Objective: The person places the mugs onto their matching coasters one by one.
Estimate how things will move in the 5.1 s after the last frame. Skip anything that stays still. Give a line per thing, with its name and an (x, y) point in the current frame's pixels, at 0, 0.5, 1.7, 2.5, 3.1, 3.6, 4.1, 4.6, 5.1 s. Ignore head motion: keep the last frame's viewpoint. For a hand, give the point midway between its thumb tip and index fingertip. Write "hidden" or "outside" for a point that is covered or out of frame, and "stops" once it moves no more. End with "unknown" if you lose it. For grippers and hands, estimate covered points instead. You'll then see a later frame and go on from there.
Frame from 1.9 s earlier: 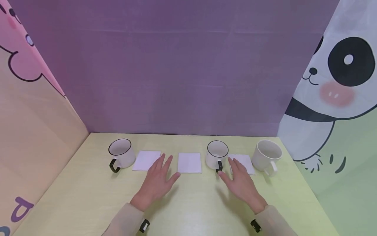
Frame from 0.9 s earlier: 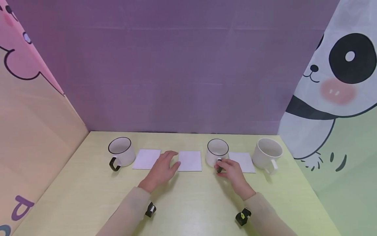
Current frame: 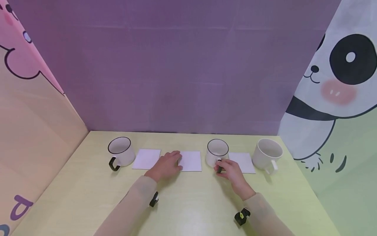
white mug with black rim and handle: (217, 153) (217, 153) (216, 147) (204, 148) (197, 149) (192, 150) (190, 151) stops
right hand: (210, 162) (210, 162) (209, 156) (198, 156) (190, 156) (185, 158) (183, 160) (184, 162) (200, 168)

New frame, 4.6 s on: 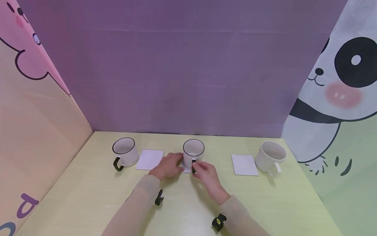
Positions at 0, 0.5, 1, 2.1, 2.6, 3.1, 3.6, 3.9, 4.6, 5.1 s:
right hand: (188, 163) (204, 169) (227, 165) (276, 166) (270, 168) stops

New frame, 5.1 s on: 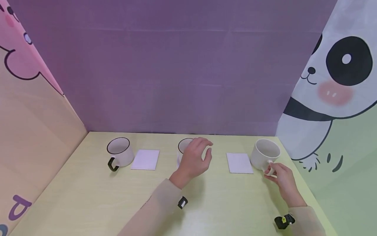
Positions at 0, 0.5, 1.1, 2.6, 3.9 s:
left hand: (205, 146) (217, 147) (223, 154) (225, 163) (225, 163)

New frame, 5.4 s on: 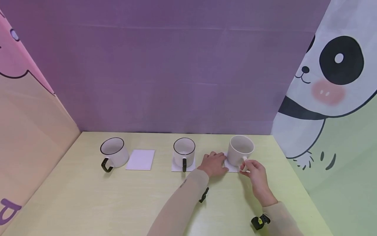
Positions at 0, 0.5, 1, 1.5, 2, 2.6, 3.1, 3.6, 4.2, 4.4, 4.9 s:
left hand: (221, 162) (219, 163) (217, 164) (207, 168) (192, 165) (176, 154) (159, 149) (140, 143) (117, 142) (111, 144) (100, 151)

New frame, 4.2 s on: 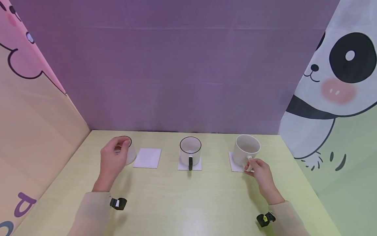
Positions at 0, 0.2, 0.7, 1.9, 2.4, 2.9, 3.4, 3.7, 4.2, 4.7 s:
left hand: (125, 140) (119, 142) (109, 149) (115, 158) stops
right hand: (242, 160) (242, 160) (242, 160) (242, 160) (246, 159) (236, 154) (218, 150) (209, 147) (195, 147) (181, 146)

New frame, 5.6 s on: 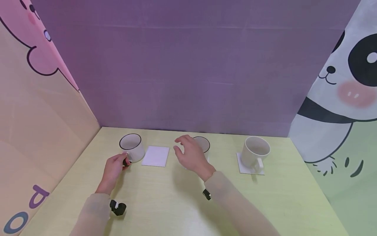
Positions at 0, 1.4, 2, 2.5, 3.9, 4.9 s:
white mug with black rim and handle: (132, 148) (132, 148) (132, 148) (131, 147) (145, 144) (155, 147)
left hand: (125, 156) (125, 156) (125, 156) (125, 152) (138, 153) (147, 156)
right hand: (171, 144) (161, 156) stops

